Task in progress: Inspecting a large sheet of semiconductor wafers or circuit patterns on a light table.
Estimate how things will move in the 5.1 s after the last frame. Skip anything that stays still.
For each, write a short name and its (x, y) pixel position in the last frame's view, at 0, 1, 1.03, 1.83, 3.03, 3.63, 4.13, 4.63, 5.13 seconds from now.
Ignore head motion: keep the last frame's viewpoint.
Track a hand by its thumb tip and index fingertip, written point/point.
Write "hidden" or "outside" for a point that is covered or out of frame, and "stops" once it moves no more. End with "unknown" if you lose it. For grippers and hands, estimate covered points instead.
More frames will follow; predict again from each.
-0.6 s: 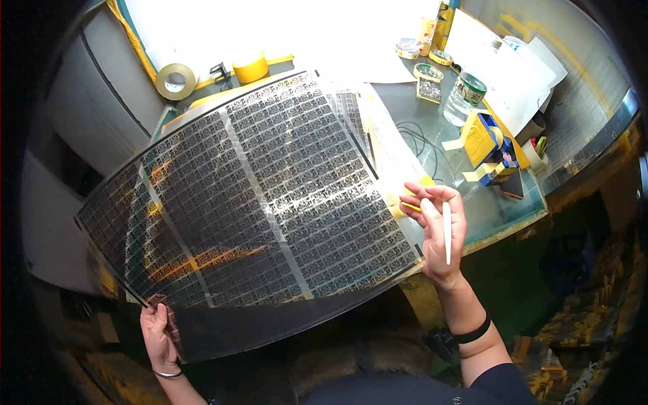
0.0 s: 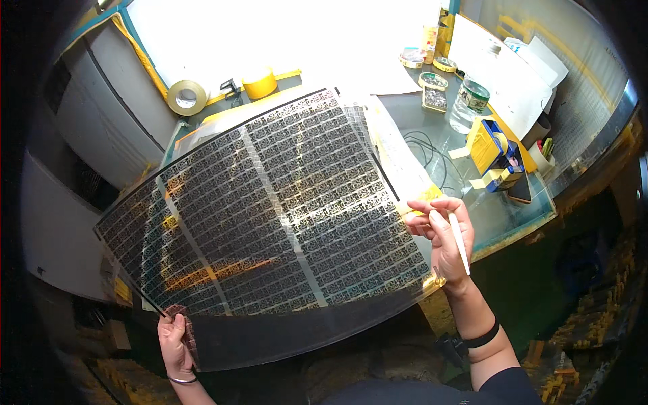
transparent film sheet with black circuit patterns: (273, 221) (263, 219) (264, 219) (244, 236) (161, 263) (148, 265) hidden hidden hidden
transparent film sheet with black circuit patterns: hidden hidden hidden hidden (273, 180) (273, 180) (273, 180) (276, 193) (277, 199)
white pen-shaped craft knife: (460, 243) (456, 242) (457, 242) (466, 239) (478, 224) (460, 229) (426, 236) (413, 238) (432, 244)
left hand: (178, 314)/(179, 310) (176, 314)/(177, 310) (176, 313)/(177, 310) (178, 313)/(178, 308) (176, 323)/(164, 331) (177, 315)/(170, 316) (208, 262)/(185, 230) (266, 280)/(262, 256) (284, 286)/(267, 257)
right hand: (436, 211)/(433, 201) (432, 214)/(434, 204) (432, 214)/(434, 203) (440, 212)/(437, 200) (445, 199)/(442, 189) (436, 204)/(433, 195) (404, 213)/(405, 201) (401, 219)/(402, 205) (414, 216)/(416, 203)

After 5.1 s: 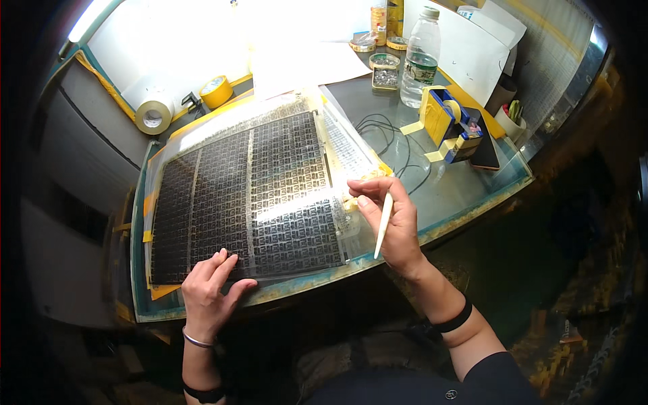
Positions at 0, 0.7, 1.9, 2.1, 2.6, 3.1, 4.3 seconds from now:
transparent film sheet with black circuit patterns: (235, 200) (249, 214) (256, 207) (259, 211) (265, 217) (259, 221) (243, 217)
white pen-shaped craft knife: (384, 225) (401, 218) (386, 227) (389, 227) (397, 220) (395, 224) (401, 222)
left hand: (250, 281)/(231, 256) (243, 283)/(248, 277) (156, 282)/(133, 270) (140, 282)/(135, 268) (149, 279)/(142, 270) (147, 281)/(141, 274) (145, 285)/(138, 280)
right hand: (360, 199)/(360, 185) (361, 197)/(356, 185) (361, 203)/(358, 183) (364, 202)/(360, 182) (371, 197)/(370, 173) (368, 196)/(367, 174) (374, 197)/(378, 173)

